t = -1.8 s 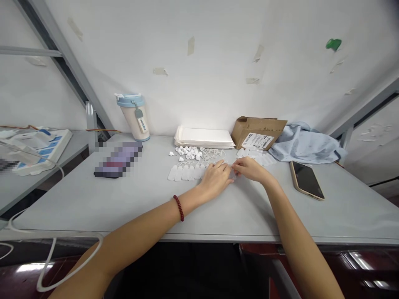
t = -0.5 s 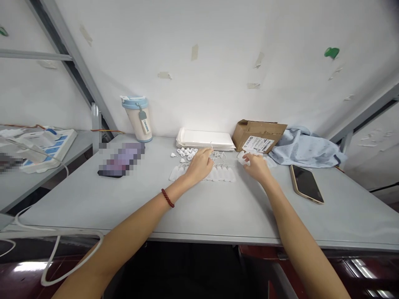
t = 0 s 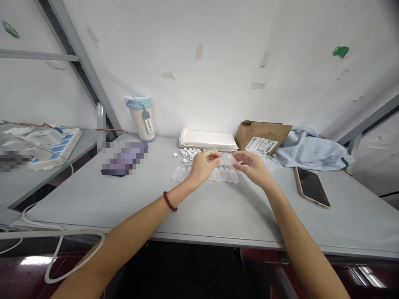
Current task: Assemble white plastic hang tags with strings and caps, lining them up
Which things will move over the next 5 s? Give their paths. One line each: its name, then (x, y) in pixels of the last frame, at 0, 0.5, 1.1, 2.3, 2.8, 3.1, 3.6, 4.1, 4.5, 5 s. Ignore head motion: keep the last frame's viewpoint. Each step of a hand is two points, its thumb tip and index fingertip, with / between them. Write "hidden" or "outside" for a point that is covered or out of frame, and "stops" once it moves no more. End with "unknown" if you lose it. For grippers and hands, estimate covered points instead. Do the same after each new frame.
translucent white hang tag: (229, 159) (221, 163) (224, 165) (206, 187) (174, 197) stops
white string loop with cap: (219, 154) (219, 156) (222, 157) hidden (180, 183) stops
left hand: (220, 160)/(222, 158) (220, 155)/(219, 154) (224, 160)/(221, 154) (206, 194)/(211, 176) (177, 207)/(178, 188) (177, 205)/(180, 186) (178, 201)/(180, 185) (180, 202)/(181, 184) (200, 165)/(201, 164) (209, 161)/(214, 163)
right hand: (233, 163)/(232, 157) (224, 169)/(224, 161) (224, 169)/(223, 159) (223, 164)/(224, 168) (226, 160)/(228, 167) (228, 159)/(229, 165) (234, 156)/(234, 162) (235, 155)/(235, 161) (245, 158)/(244, 159) (254, 162)/(248, 158)

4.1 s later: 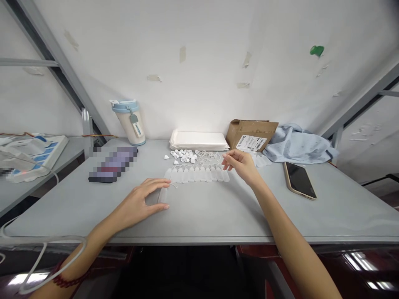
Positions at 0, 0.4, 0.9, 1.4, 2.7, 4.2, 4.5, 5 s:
translucent white hang tag: hidden hidden (237, 155) (230, 157) (201, 166) (201, 169) (200, 174) (172, 201)
white string loop with cap: hidden hidden (205, 157) (182, 153) (195, 162) hidden hidden (179, 187)
left hand: (170, 205)/(172, 187) (189, 166)/(191, 164) (200, 161)/(205, 163) (181, 157)/(190, 149) (193, 164)/(195, 160) (204, 177)/(207, 165) (200, 178)/(205, 168) (169, 210)/(177, 193)
right hand: (223, 154)/(224, 160) (235, 156)/(234, 157) (244, 160)/(239, 156) (230, 158)/(231, 157) (205, 167)/(203, 164) (203, 170)/(201, 164) (201, 173)/(199, 168) (206, 171)/(204, 173)

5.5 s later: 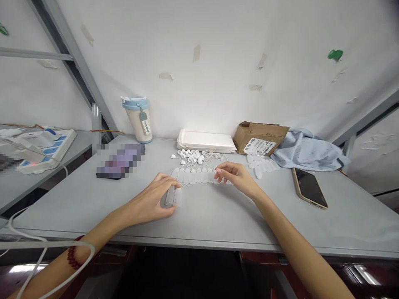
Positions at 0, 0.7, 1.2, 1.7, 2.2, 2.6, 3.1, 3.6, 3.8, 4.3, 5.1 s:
translucent white hang tag: hidden hidden (251, 160) (251, 160) (251, 161) (248, 161) (214, 166) (212, 168) (211, 170) (211, 171) (210, 173)
white string loop with cap: hidden hidden hidden (211, 149) (188, 152) (194, 160) (202, 163) (205, 166) stops
left hand: (172, 205)/(180, 190) (185, 187)/(191, 179) (212, 159)/(215, 162) (208, 153)/(213, 154) (186, 157)/(190, 155) (192, 162)/(198, 160) (200, 167)/(206, 166) (203, 171)/(209, 169) (205, 170)/(210, 171) (208, 169)/(210, 172) (211, 170)/(210, 172)
right hand: (218, 170)/(216, 173) (225, 163)/(224, 167) (253, 159)/(249, 159) (253, 163)/(251, 160) (249, 165)/(249, 162) (245, 162)/(244, 161) (219, 169)/(219, 165) (217, 172)/(214, 165) (216, 173)/(211, 165) (216, 176)/(210, 167) (211, 180)/(210, 169)

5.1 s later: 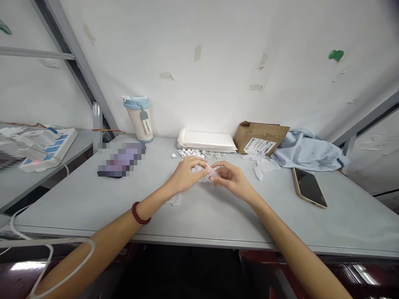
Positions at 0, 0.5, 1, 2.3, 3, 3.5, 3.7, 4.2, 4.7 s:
translucent white hang tag: (210, 172) (213, 172) (210, 174) (188, 198) (184, 196) stops
left hand: (211, 170)/(210, 171) (211, 170)/(211, 169) (216, 184)/(220, 169) (186, 208)/(192, 192) (182, 205)/(188, 188) (182, 206)/(188, 188) (187, 200)/(192, 184) (214, 159)/(219, 160) (221, 159)/(223, 163)
right hand: (211, 179)/(210, 169) (215, 176)/(209, 164) (212, 175)/(212, 165) (198, 201)/(193, 197) (196, 209)/(190, 199) (197, 210)/(189, 198) (199, 202)/(193, 195) (253, 162)/(252, 164) (254, 172)/(258, 173)

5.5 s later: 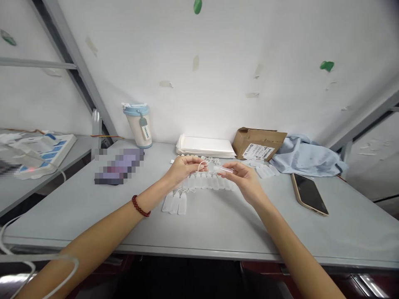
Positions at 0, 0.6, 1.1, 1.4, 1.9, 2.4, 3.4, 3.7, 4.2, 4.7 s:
translucent white hang tag: (225, 169) (213, 174) (213, 175) (213, 177) (210, 180) (211, 175) (203, 201) (194, 208) (190, 202) (189, 203)
white string loop with cap: (202, 165) (201, 166) (204, 173) (203, 174) (206, 175) (207, 171) hidden hidden hidden hidden
left hand: (207, 166)/(207, 163) (207, 170)/(207, 166) (212, 173)/(213, 173) (212, 175)/(211, 178) (211, 176)/(201, 185) (211, 179)/(211, 174) (201, 209)/(200, 201) (194, 219)/(196, 206) (189, 213)/(194, 196) (188, 214)/(195, 196)
right hand: (223, 171)/(224, 167) (217, 176)/(216, 173) (217, 175)/(216, 174) (215, 177)/(213, 175) (208, 183)/(206, 177) (211, 177)/(211, 174) (200, 193)/(203, 198) (198, 208)/(196, 208) (197, 211)/(193, 205) (196, 212)/(192, 206)

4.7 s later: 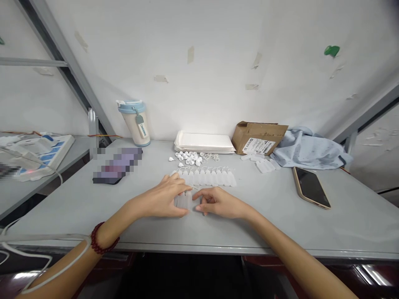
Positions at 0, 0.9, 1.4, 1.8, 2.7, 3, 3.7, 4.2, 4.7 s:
translucent white hang tag: hidden hidden hidden (243, 155) (242, 160) (233, 163) (209, 177) (211, 174) (213, 173)
white string loop with cap: hidden hidden (217, 154) (205, 144) (195, 162) (197, 161) (204, 170) (206, 170) (209, 170)
left hand: (187, 211)/(194, 193) (211, 161)/(217, 164) (210, 154)/(217, 156) (198, 150)/(210, 143) (193, 164)/(198, 163) (195, 164)/(198, 164) (202, 171)/(205, 172) (205, 172)/(209, 172) (207, 172)/(211, 175)
right hand: (195, 209)/(191, 204) (242, 161)/(238, 156) (245, 162)/(239, 157) (247, 161)/(241, 160) (247, 166)/(241, 162) (228, 166)/(231, 161) (212, 182)/(209, 175) (214, 176)/(214, 172) (216, 175)/(215, 170)

